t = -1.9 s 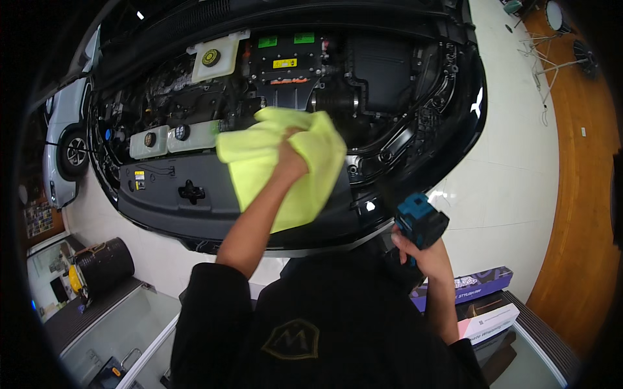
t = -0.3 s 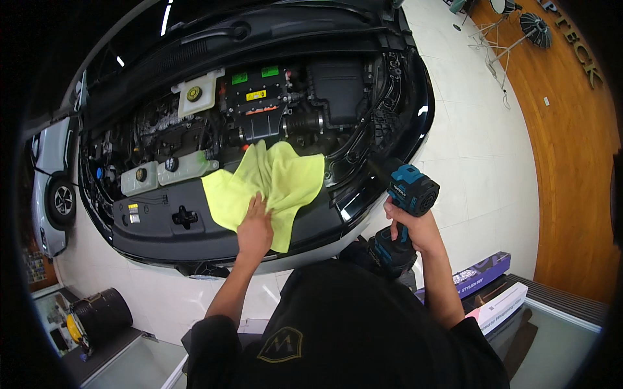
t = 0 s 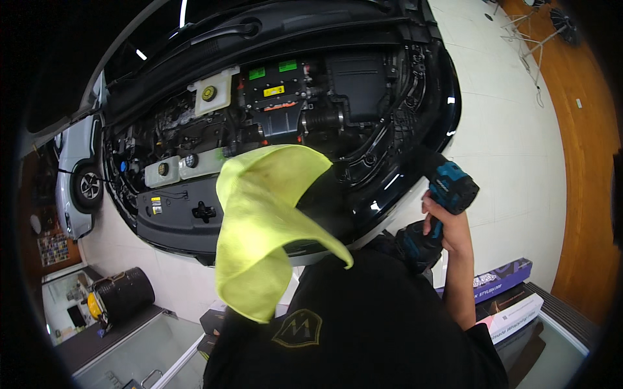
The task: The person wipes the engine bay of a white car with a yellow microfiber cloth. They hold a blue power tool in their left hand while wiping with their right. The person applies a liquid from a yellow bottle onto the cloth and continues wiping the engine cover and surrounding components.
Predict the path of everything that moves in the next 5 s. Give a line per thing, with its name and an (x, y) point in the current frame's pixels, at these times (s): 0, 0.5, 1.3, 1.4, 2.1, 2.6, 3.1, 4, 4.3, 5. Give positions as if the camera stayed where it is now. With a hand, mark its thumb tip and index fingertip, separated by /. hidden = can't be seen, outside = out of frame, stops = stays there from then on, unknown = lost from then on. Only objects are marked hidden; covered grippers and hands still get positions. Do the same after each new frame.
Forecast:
yellow microfiber cloth: (265, 222) (239, 209) (298, 146) (278, 142) (231, 159) (327, 104) (345, 106) (351, 118) (350, 93) (334, 85)
blue and black cordless blower: (450, 187) (452, 164) (462, 187) (460, 186) (449, 184) (458, 200) (463, 200) (467, 201) (467, 194) (474, 186)
left hand: (240, 178)/(262, 164) (212, 176)/(224, 158) (288, 114)/(293, 107) (272, 107)/(278, 99) (224, 117)/(235, 109) (345, 104)/(344, 98) (349, 106)/(352, 102) (358, 123)/(360, 110) (360, 92)/(359, 87) (340, 86)/(339, 83)
right hand: (427, 199)/(427, 193) (430, 183)/(429, 177) (441, 202)/(442, 195) (438, 200)/(441, 192) (428, 204)/(430, 193) (436, 212)/(439, 205) (442, 208)/(445, 203) (445, 209)/(448, 204) (446, 202)/(449, 197) (452, 199)/(451, 191)

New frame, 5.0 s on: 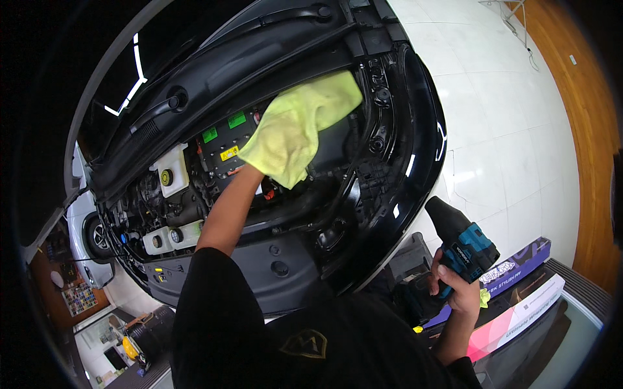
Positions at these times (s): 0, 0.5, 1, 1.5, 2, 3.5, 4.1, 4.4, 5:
yellow microfiber cloth: (295, 126) (276, 127) (308, 125) (324, 115) (314, 115) (265, 166) (323, 128) (335, 118) (303, 122)
blue and black cordless blower: (467, 249) (464, 258) (470, 250) (473, 245) (469, 240) (471, 240) (479, 223) (488, 231) (487, 240)
left hand: (302, 126)/(301, 122) (276, 130)/(278, 123) (310, 122)/(312, 115) (348, 105)/(349, 102) (339, 101)/(339, 94) (295, 147)/(281, 131) (335, 114)/(327, 89) (359, 101)/(351, 86) (312, 97)/(295, 91)
right hand: (438, 272)/(440, 255) (434, 280)/(437, 263) (441, 268)/(446, 253) (441, 264)/(446, 249) (436, 260)/(440, 244) (444, 260)/(444, 245) (452, 239)/(452, 229) (459, 248)/(461, 236) (458, 254)/(460, 242)

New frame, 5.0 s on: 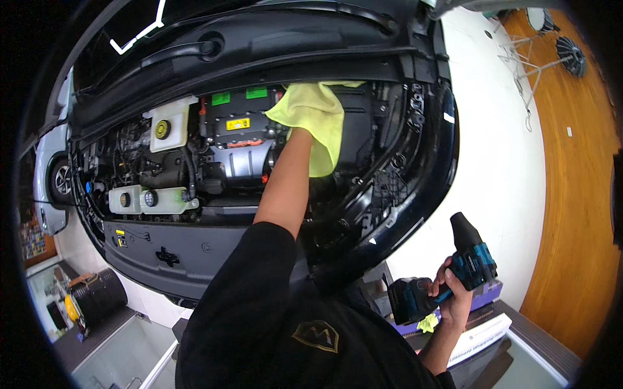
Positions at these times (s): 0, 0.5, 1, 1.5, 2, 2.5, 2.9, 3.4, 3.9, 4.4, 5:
yellow microfiber cloth: (313, 117) (329, 163) (182, 241) (144, 298) (111, 304) (98, 220) (169, 157) (178, 157) (146, 195) (177, 147) (138, 197)
blue and black cordless blower: (473, 263) (466, 289) (395, 352) (380, 350) (315, 342) (269, 363) (275, 368) (269, 348) (288, 361) (296, 377) (287, 335)
left hand: (331, 95)/(315, 85) (336, 155)/(343, 135) (166, 231)/(141, 190) (142, 275)/(127, 268) (102, 291)/(75, 282) (92, 194)/(91, 188) (168, 112)/(173, 107) (175, 121)/(178, 118) (151, 176)/(155, 174) (179, 124)/(180, 120) (146, 170)/(141, 158)
right hand: (447, 271)/(448, 262) (433, 297)/(435, 283) (367, 354)/(371, 340) (351, 356)/(355, 342) (290, 352)/(293, 337) (246, 357)/(256, 344) (252, 356)/(264, 350) (244, 338)/(258, 330) (262, 352)/(273, 344) (270, 365)/(282, 361) (258, 330)/(272, 322)

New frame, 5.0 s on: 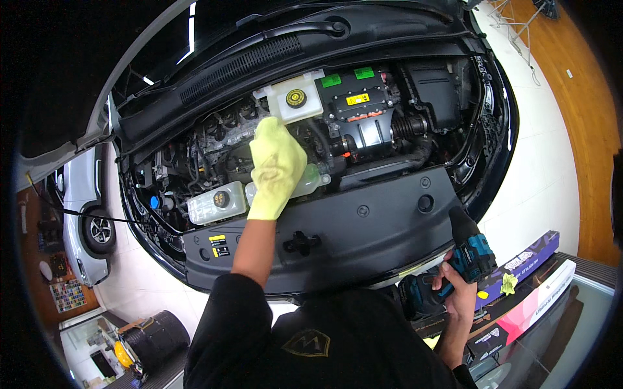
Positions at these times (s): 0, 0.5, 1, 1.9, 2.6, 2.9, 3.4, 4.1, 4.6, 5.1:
yellow microfiber cloth: (275, 165) (284, 119) (288, 132) (439, 62) (347, 81) (288, 108) (195, 152) (189, 151) (158, 162) (205, 160)
blue and black cordless blower: (472, 256) (481, 244) (483, 250) (498, 268) (501, 266) (491, 285) (457, 333) (360, 329) (344, 312) (330, 343)
left hand: (290, 132)/(282, 120) (302, 94)/(298, 87) (301, 118)/(295, 110) (460, 60)/(460, 51) (367, 64)/(368, 50) (287, 88)/(287, 72) (191, 126)/(186, 116) (203, 128)/(200, 120) (153, 153)/(149, 152) (202, 157)/(196, 146)
right hand: (444, 266)/(451, 255) (452, 256)/(458, 246) (455, 261)/(459, 251) (476, 270)/(478, 258) (480, 271)/(483, 261) (471, 290)/(474, 282) (429, 332)/(429, 329) (336, 323)/(341, 320) (319, 308)/(325, 304) (299, 327)/(312, 310)

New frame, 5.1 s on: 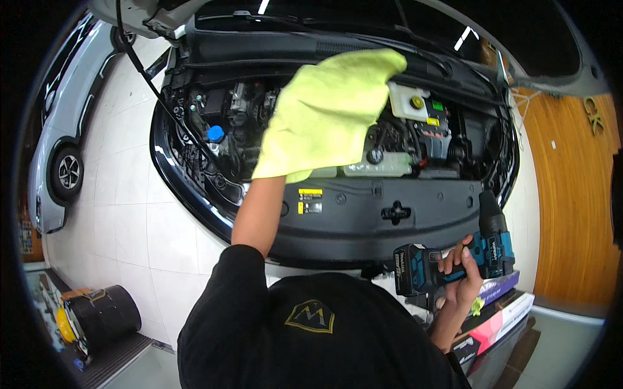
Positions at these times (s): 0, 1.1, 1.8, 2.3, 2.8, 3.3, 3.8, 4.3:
yellow microfiber cloth: (321, 113) (277, 150) (333, 127) (405, 158) (404, 151) (456, 177) (442, 183) (459, 195)
blue and black cordless blower: (494, 250) (464, 295) (473, 289) (489, 277) (495, 268) (496, 272) (484, 273) (482, 254)
left hand: (320, 109)/(317, 95) (291, 160)/(298, 156) (356, 130)/(354, 125) (424, 165)/(419, 159) (405, 142)/(409, 141) (473, 184)/(465, 180) (465, 192)/(459, 183) (473, 205)/(471, 195)
right hand: (465, 251)/(465, 240) (433, 294)/(442, 285) (452, 288)/(454, 284) (471, 275)/(473, 272) (478, 268)/(481, 263) (480, 270)/(483, 266) (470, 271)/(472, 266) (469, 255)/(471, 249)

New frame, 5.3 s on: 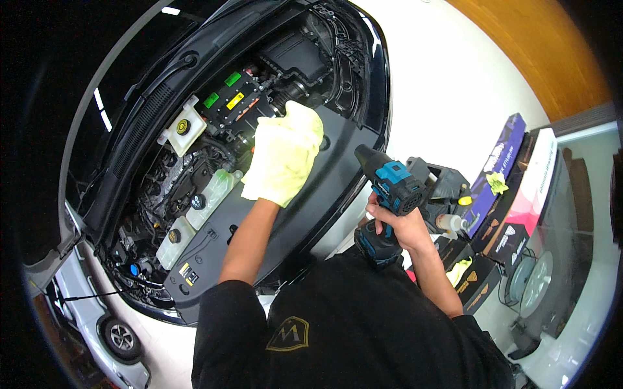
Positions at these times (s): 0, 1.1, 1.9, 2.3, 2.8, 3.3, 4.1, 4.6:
yellow microfiber cloth: (284, 154) (252, 159) (252, 176) (289, 165) (284, 146) (292, 144) (290, 150) (230, 238)
blue and black cordless blower: (394, 185) (448, 128) (443, 144) (442, 109) (439, 86) (442, 91) (425, 76) (439, 93)
left hand: (303, 140)/(300, 129) (247, 155)/(235, 142) (261, 152)/(245, 142) (311, 132)/(292, 122) (288, 99)/(299, 104) (281, 106)/(304, 101) (276, 127)/(282, 122) (214, 221)/(207, 211)
right hand: (370, 209)/(373, 198) (428, 151)/(427, 139) (415, 170)/(416, 154) (421, 136)/(419, 123) (424, 110)/(420, 98) (425, 110)/(423, 103) (414, 99)/(409, 90) (424, 119)/(421, 108)

